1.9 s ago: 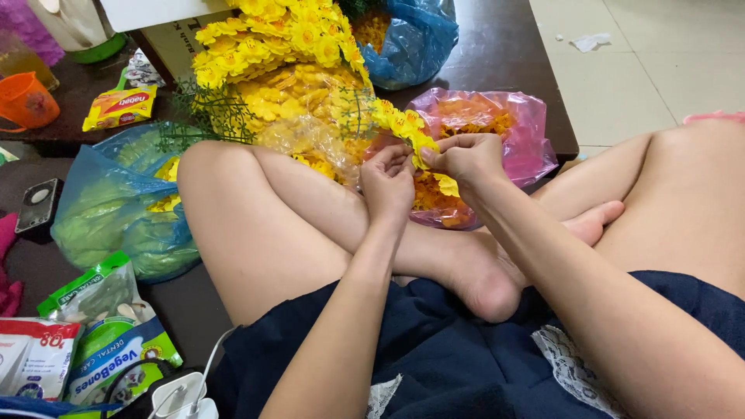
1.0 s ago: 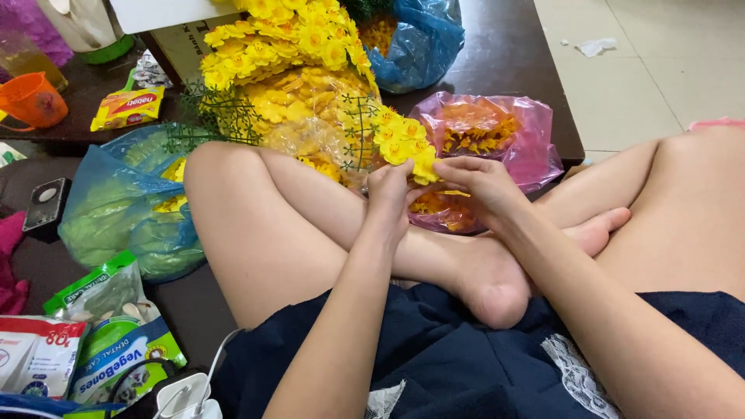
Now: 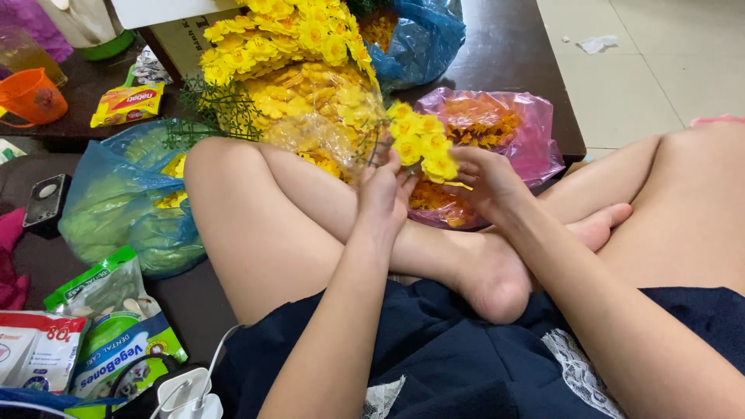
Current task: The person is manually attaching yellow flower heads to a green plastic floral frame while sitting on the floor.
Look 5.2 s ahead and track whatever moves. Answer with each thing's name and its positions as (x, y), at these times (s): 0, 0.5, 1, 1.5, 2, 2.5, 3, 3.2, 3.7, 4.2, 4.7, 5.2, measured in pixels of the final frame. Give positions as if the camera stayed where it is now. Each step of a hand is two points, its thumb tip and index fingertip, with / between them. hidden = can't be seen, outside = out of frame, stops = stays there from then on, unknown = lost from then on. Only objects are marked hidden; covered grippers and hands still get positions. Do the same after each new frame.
green plastic floral frame with yellow flowers: (410, 142) (468, 148) (473, 160) (456, 144) (343, 113) stops
yellow artificial flower head: hidden hidden hidden hidden hidden hidden hidden hidden hidden hidden (439, 166) (457, 167)
left hand: (390, 141)/(383, 136) (436, 158)/(432, 154) (411, 140)/(420, 151) (389, 133)/(405, 140) (362, 139)/(324, 103) (429, 224)/(407, 142) (428, 226)/(403, 146) (433, 226)/(406, 145) (449, 210)/(423, 184) (441, 170)/(438, 173) (434, 163)/(432, 163) (452, 162)/(441, 157)
right hand: (449, 150)/(449, 149) (493, 122)/(489, 116) (489, 140)/(481, 122) (514, 111)/(488, 102) (515, 148)/(512, 130) (489, 194)/(505, 157) (472, 144)/(480, 132) (465, 147)/(473, 140) (483, 152)/(496, 153) (493, 163)/(497, 155) (501, 186)/(491, 176) (460, 172)/(466, 166)

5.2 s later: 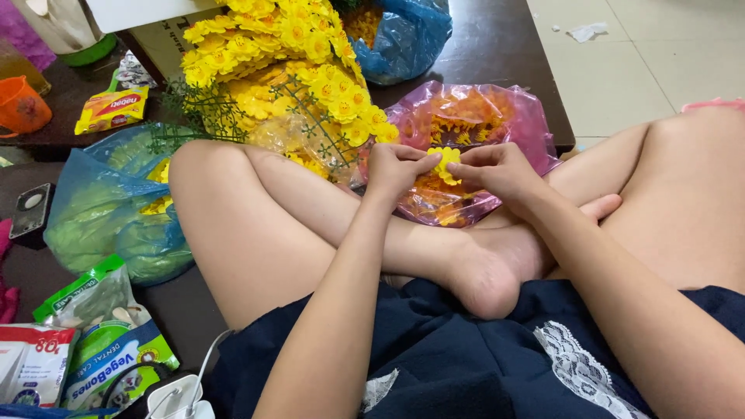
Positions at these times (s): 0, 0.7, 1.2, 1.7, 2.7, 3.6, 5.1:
yellow artificial flower head: (443, 163) (457, 151) (449, 157) (451, 162) (457, 160) (461, 163) (494, 150)
left hand: (438, 158)/(428, 154) (450, 153)/(458, 148) (446, 156)/(439, 152) (443, 154)/(434, 147) (452, 155)/(448, 151) (449, 166)/(454, 165) (458, 195)/(460, 161)
right hand: (447, 167)/(452, 162) (463, 154)/(459, 158) (476, 141)/(475, 136) (456, 165)/(463, 156) (460, 168)/(465, 161) (457, 171)/(469, 162) (482, 150)/(492, 145)

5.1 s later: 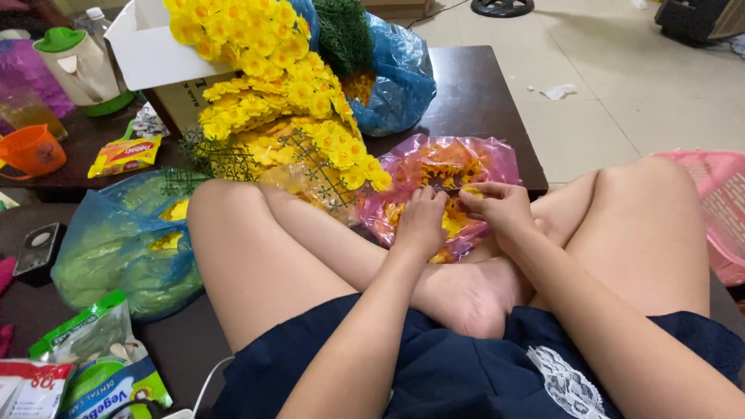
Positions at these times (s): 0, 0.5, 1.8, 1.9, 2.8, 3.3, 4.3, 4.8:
yellow artificial flower head: (470, 192) (460, 198) (470, 202) (470, 202) (457, 190) (435, 201) (443, 195) (445, 196)
yellow fabric petal layer: hidden (431, 215) (424, 205) (422, 206) (420, 199) (432, 200) hidden hidden
left hand: (442, 232)/(443, 202) (437, 209)/(430, 200) (423, 198)/(417, 201) (418, 200)/(417, 201) (421, 196)/(404, 188) (428, 190)/(423, 189) (435, 191)/(436, 190) (433, 198)/(437, 194)
right hand: (460, 192)/(469, 188) (445, 213)/(460, 195) (454, 218)/(470, 196) (454, 219)/(469, 198) (449, 197)/(452, 184) (433, 214)/(438, 203) (435, 207)/(445, 196) (440, 207)/(451, 197)

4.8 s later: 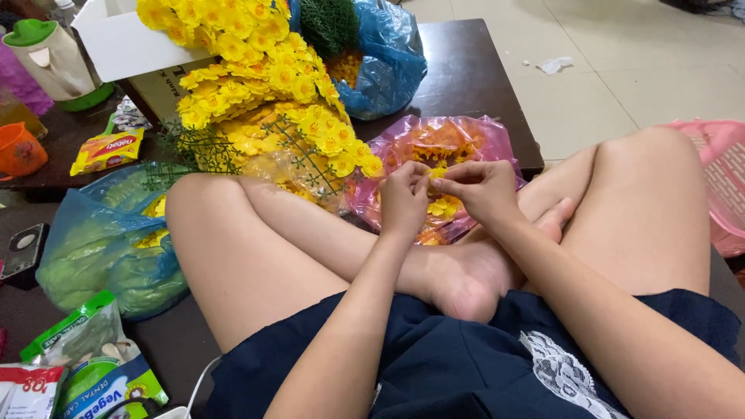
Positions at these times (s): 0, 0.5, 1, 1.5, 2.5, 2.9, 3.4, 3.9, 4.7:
yellow artificial flower head: (438, 175) (442, 173) (454, 172) (466, 167) (463, 170) (466, 162) (460, 165) (436, 169) (430, 172)
yellow fabric petal layer: hidden hidden hidden hidden (435, 185) (426, 183) (431, 178) (418, 171) (428, 175)
left hand: (425, 177)/(429, 173) (428, 180)/(433, 171) (435, 196)/(416, 177) (423, 210)/(430, 201) (428, 176)/(415, 173) (417, 174)/(408, 171) (432, 172)/(424, 173) (412, 165)/(409, 169) (425, 169)/(422, 164)
right hand: (432, 187)/(444, 176) (431, 185)/(451, 153) (441, 171)/(446, 167) (465, 160)/(467, 157) (448, 182)/(463, 165) (441, 174)/(463, 154) (442, 176)/(456, 158) (429, 179)/(438, 163) (430, 189)/(435, 172)

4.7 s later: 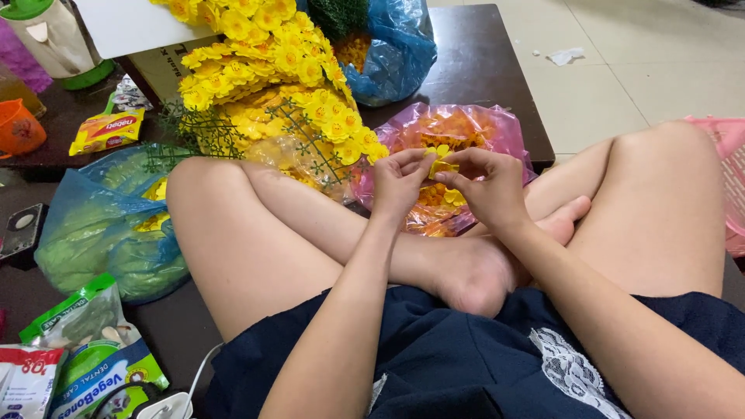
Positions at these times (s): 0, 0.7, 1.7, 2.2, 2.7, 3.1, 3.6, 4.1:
green plastic floral frame with yellow flowers: (324, 132) (324, 132) (324, 132) (324, 132) (324, 132) (311, 117) (363, 129) (400, 142)
yellow artificial flower head: (440, 161) (446, 163) (447, 164) (456, 163) (456, 165) (457, 163) (452, 161) (440, 160)
left hand: (434, 157)/(431, 152) (444, 162)/(441, 155) (424, 141)/(437, 153) (368, 168)/(371, 172) (363, 160)/(361, 169) (341, 144)/(339, 150) (389, 136)/(379, 141) (425, 166)/(421, 154)
right hand: (439, 177)/(445, 160) (445, 180)/(450, 164) (437, 167)/(449, 151) (447, 166)/(455, 159) (449, 168)/(454, 161) (448, 164)/(454, 159) (447, 164)/(451, 157) (434, 177)/(443, 153)

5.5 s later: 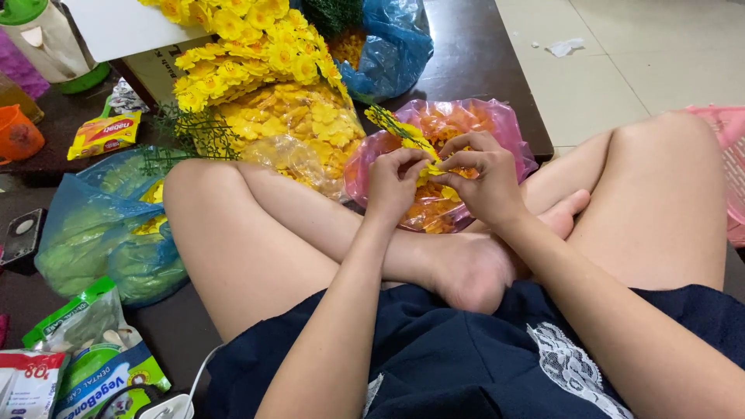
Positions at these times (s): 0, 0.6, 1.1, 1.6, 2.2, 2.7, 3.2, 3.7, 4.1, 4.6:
green plastic floral frame with yellow flowers: (405, 140) (401, 140) (399, 141) (400, 142) (398, 141) (397, 145) (418, 124) (404, 143) (423, 137) (440, 142)
yellow artificial flower head: (431, 171) (431, 169) (431, 172) (430, 169) (431, 168) (417, 152) (438, 152) hidden hidden hidden
left hand: (428, 164)/(432, 158) (426, 167)/(429, 160) (422, 171)/(425, 162) (423, 173)/(425, 164) (421, 172)/(423, 166) (406, 160)/(399, 152) (394, 171)/(398, 164) (334, 132)/(383, 130) (364, 134)/(393, 133) (402, 159)/(404, 144)
right hand: (434, 179)/(439, 171) (432, 177)/(437, 168) (437, 181)/(437, 170) (436, 178)/(440, 168) (433, 177)/(440, 165) (460, 127)/(454, 153) (450, 135)/(449, 122) (442, 156)/(435, 137) (486, 120)/(465, 127) (525, 101)/(492, 118)

